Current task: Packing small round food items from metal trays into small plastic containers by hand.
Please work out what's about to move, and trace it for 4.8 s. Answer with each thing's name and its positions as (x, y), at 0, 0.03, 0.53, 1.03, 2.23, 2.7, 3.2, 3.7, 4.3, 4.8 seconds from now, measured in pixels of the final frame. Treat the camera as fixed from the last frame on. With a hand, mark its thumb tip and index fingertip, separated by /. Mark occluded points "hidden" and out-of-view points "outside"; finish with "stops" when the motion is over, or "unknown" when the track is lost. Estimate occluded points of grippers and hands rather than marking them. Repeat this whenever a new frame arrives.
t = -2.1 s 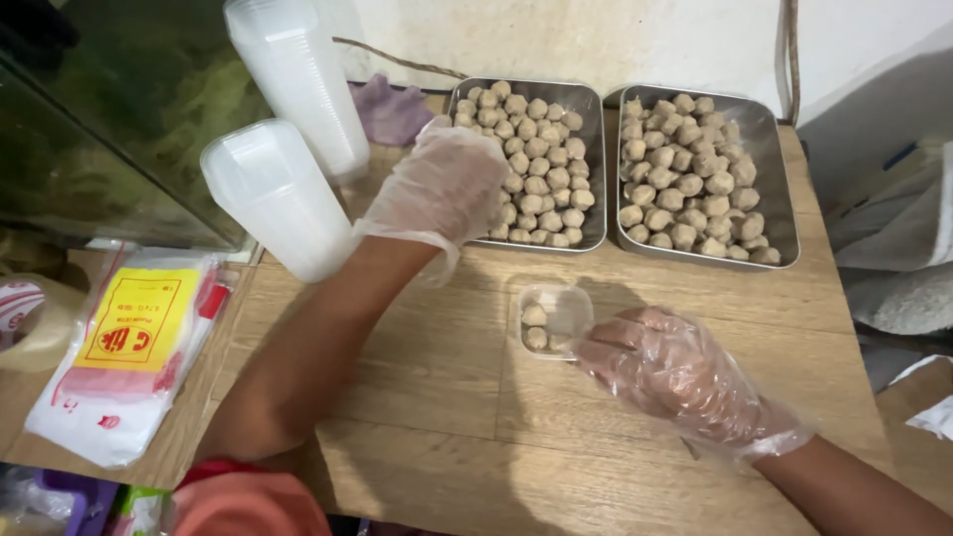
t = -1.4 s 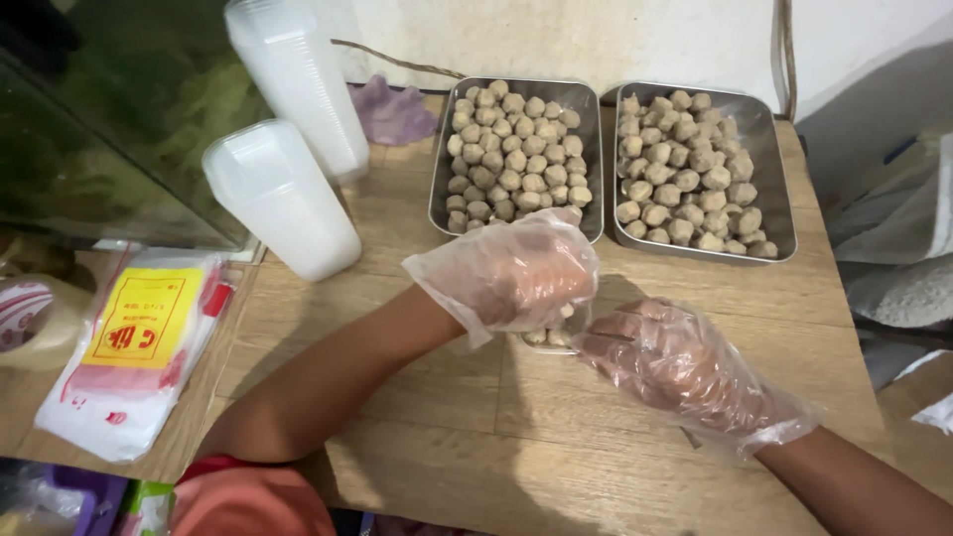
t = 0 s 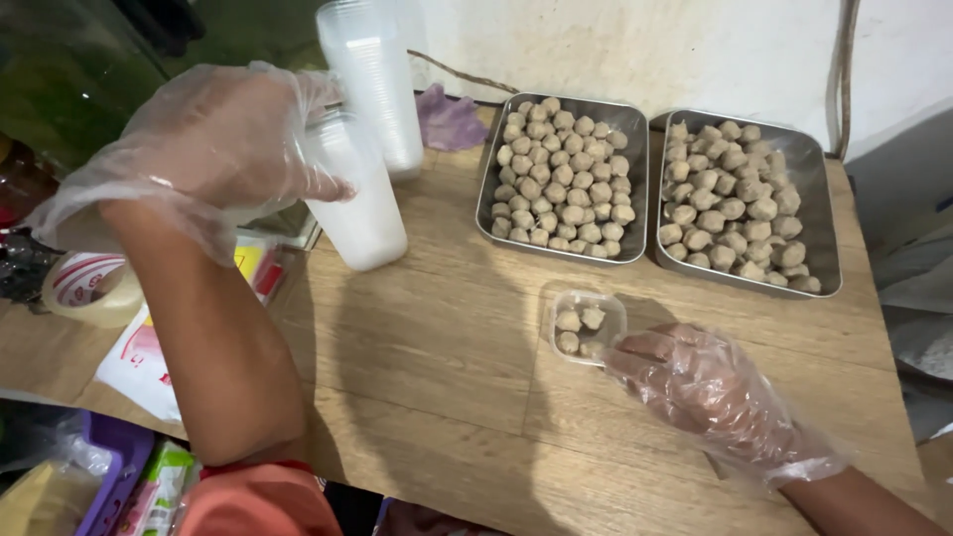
small clear plastic container: (585, 326) (586, 326) (592, 324) (596, 338) (632, 373) (681, 409) (684, 412) (712, 443) hidden hidden
clear plastic lid: (331, 137) (332, 137) (367, 144) (648, 263) (644, 370) (690, 409) (690, 412) (712, 440) hidden hidden
clear plastic lid: hidden hidden (453, 254) hidden (503, 317) stops
small clear plastic container: hidden hidden hidden hidden hidden hidden hidden (413, 69) (578, 187) (611, 258)
left hand: (344, 198)/(337, 116) (343, 198)/(339, 111) (380, 211)/(407, 74) (627, 305)/(664, 210) (466, 323)/(525, 321) (643, 413)/(646, 380) (637, 399)/(650, 365) (644, 452)/(700, 389) (611, 366)/(644, 339) (540, 202)/(517, 198)
right hand: (632, 362)/(612, 346) (633, 362)/(613, 346) (618, 376)/(617, 346) (631, 364)/(683, 277) (482, 192)/(464, 155) (404, 61)/(385, 17) (404, 50)/(388, 19) (425, 74)/(425, 53) (698, 282)/(627, 192) (612, 289)/(634, 302)

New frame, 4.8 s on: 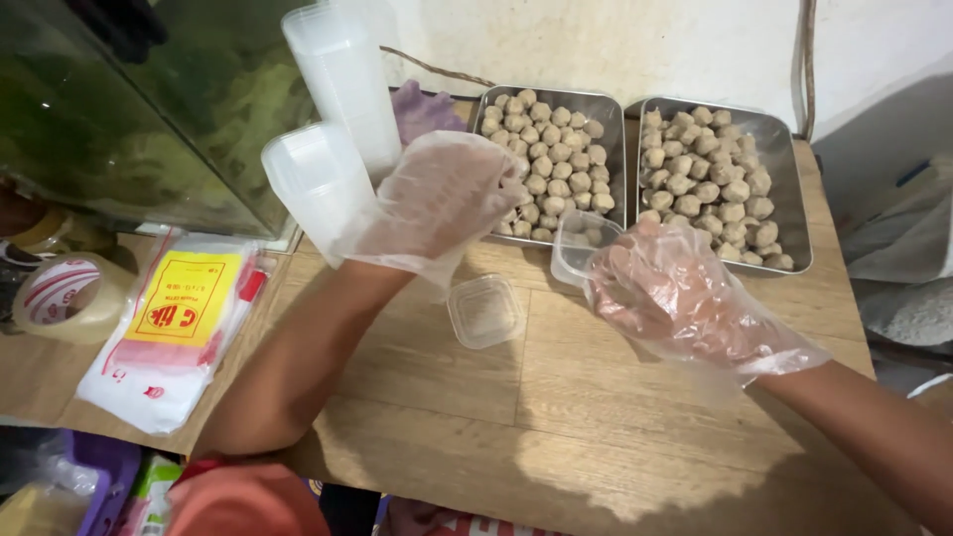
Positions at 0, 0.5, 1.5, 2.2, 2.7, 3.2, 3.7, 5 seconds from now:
small clear plastic container: (585, 249) (574, 313) (578, 309) (565, 305) (564, 305) (578, 313) (573, 303) (569, 302)
left hand: (514, 197)/(491, 194) (530, 204)/(504, 199) (563, 290)/(561, 269) (494, 173)/(532, 142) (546, 195)/(558, 199) (574, 296)/(564, 300) (557, 178)/(536, 191) (557, 258)/(522, 272)
right hand: (588, 279)/(610, 290) (584, 348)/(583, 343) (592, 351)/(576, 334) (612, 337)/(571, 337) (605, 327)/(571, 331) (596, 341)/(584, 328) (598, 337)/(583, 330) (596, 331)/(580, 321)

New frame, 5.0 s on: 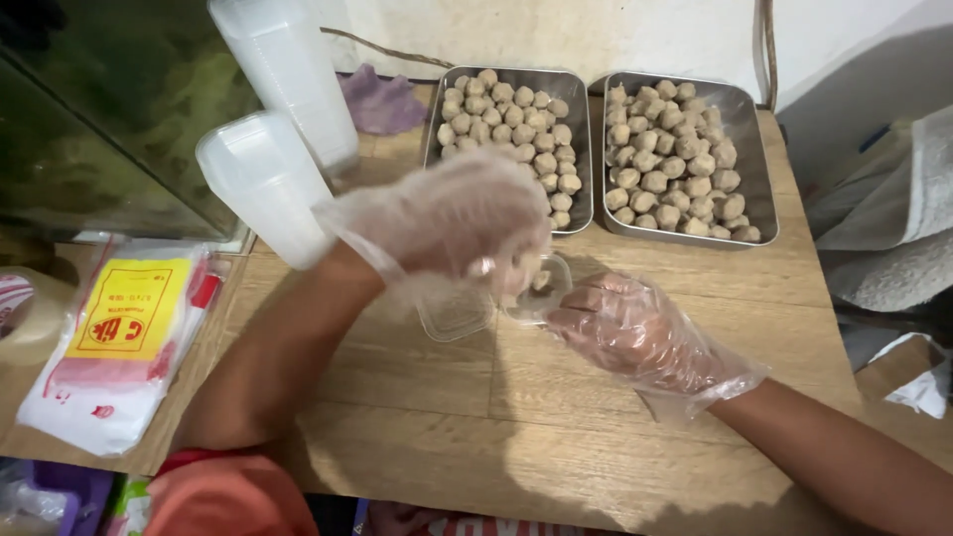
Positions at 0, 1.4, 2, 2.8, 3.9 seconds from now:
clear plastic lid: (453, 310) (453, 310) hidden hidden (519, 281)
small clear plastic container: (539, 287) (528, 292) (541, 311) (523, 281) (517, 286)
left hand: (523, 242)/(487, 258) (508, 192)/(485, 178) (548, 307)/(545, 285) (528, 327)/(527, 286) (508, 317)/(519, 262)
right hand: (568, 315)/(550, 306) (557, 332)/(556, 329) (537, 341)/(550, 332) (539, 341)/(542, 326) (566, 323)/(567, 317)

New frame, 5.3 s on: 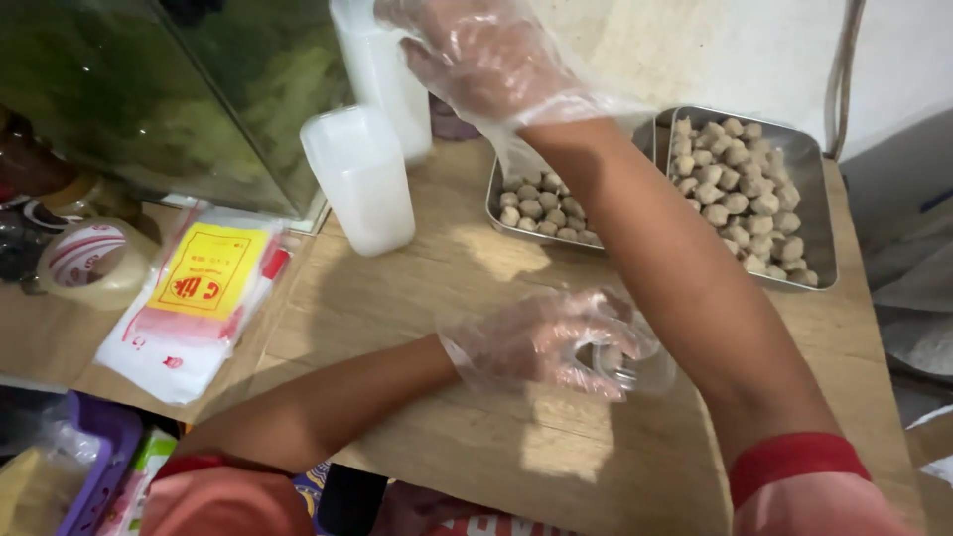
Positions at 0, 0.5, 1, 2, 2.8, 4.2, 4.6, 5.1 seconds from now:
clear plastic lid: (634, 359) (643, 376) (644, 385) (651, 391) (742, 430) hidden hidden hidden
small clear plastic container: (627, 362) (636, 378) (639, 385) (646, 392) (742, 433) hidden hidden hidden
small clear plastic container: hidden hidden hidden (364, 2) (497, 63) (601, 301) (592, 293) (594, 304)
left hand: (608, 397)/(634, 353) (605, 370)/(631, 397) (617, 405)/(631, 367) (615, 405)/(637, 349) (612, 379)/(643, 353) (600, 210)/(579, 200) (580, 203)/(556, 190) (593, 290)/(585, 289)
right hand: (414, 43)/(389, 14) (446, 6)/outside outside/(414, 10) (394, 1)/outside (523, 90)/(529, 90) (606, 334)/(602, 310) (581, 321)/(569, 294) (599, 326)/(575, 296)

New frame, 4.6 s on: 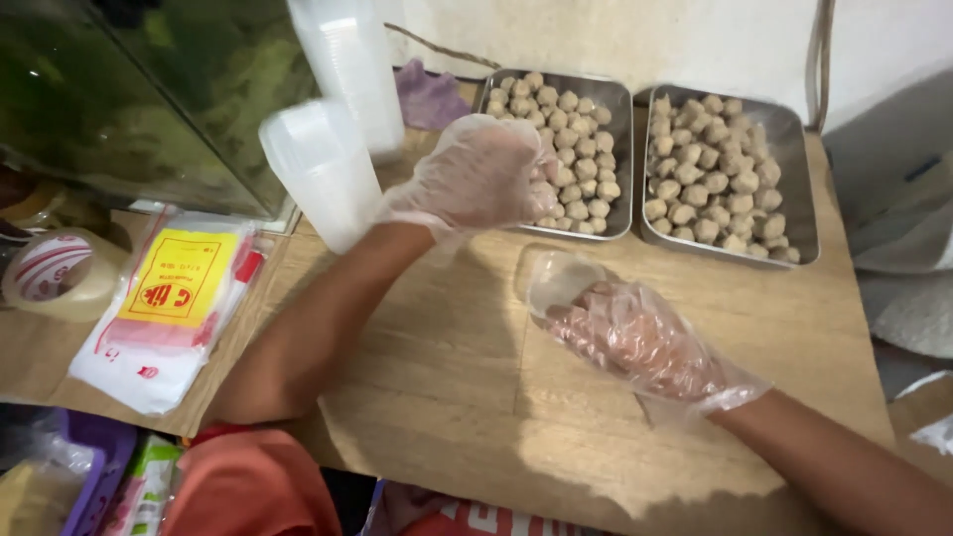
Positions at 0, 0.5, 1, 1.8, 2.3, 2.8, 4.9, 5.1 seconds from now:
small clear plastic container: (563, 289) (567, 299) (565, 295) (569, 293) (584, 304) (576, 286) (571, 294) (567, 289)
left hand: (547, 198)/(522, 186) (565, 285)/(557, 284) (560, 263)/(537, 264) (587, 201)/(562, 191) (586, 297)/(569, 281) (596, 218)/(567, 194) (563, 277)/(548, 267) (547, 260)/(543, 257)
right hand: (552, 318)/(540, 291) (571, 322)/(549, 291) (592, 287)/(542, 292) (618, 292)/(614, 280) (642, 280)/(622, 274) (555, 325)/(569, 312) (594, 292)/(551, 290) (595, 287)/(559, 281)

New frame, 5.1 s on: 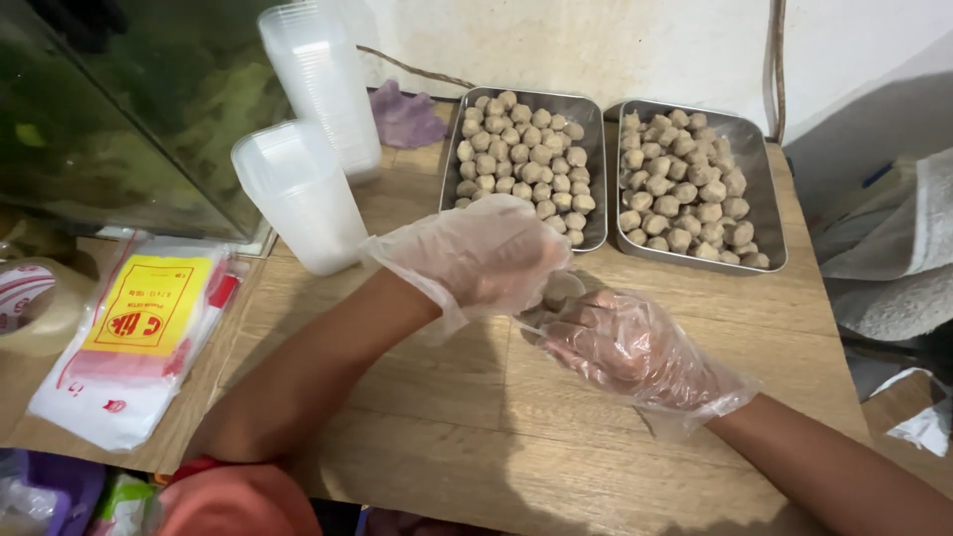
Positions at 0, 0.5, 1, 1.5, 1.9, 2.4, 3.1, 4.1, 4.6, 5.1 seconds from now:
small clear plastic container: (551, 302) (551, 304) (541, 302) (540, 305) (539, 304) (542, 319) (537, 318) (613, 383) (619, 400) (675, 437)
clear plastic lid: hidden hidden hidden (275, 148) (259, 128) (523, 190) (541, 314) (618, 381) (622, 397) (675, 434)
small clear plastic container: hidden hidden hidden hidden hidden hidden hidden (296, 34) (295, 10) (364, 52)
left hand: (530, 274)/(526, 271) (522, 288)/(514, 303) (357, 207)/(308, 124) (305, 213)/(283, 144) (282, 202)/(274, 93) (528, 260)/(493, 173) (533, 358)/(543, 289) (568, 407)/(604, 364) (570, 405)/(601, 376) (578, 420)/(622, 400)
right hand: (578, 300)/(543, 295) (578, 316)/(550, 304) (578, 296)/(536, 290) (586, 298)/(528, 314) (575, 296)/(528, 300) (582, 315)/(625, 274) (590, 286)/(579, 279) (351, 32)/(355, 49) (323, 34)/(302, 16) (380, 92)/(382, 98)

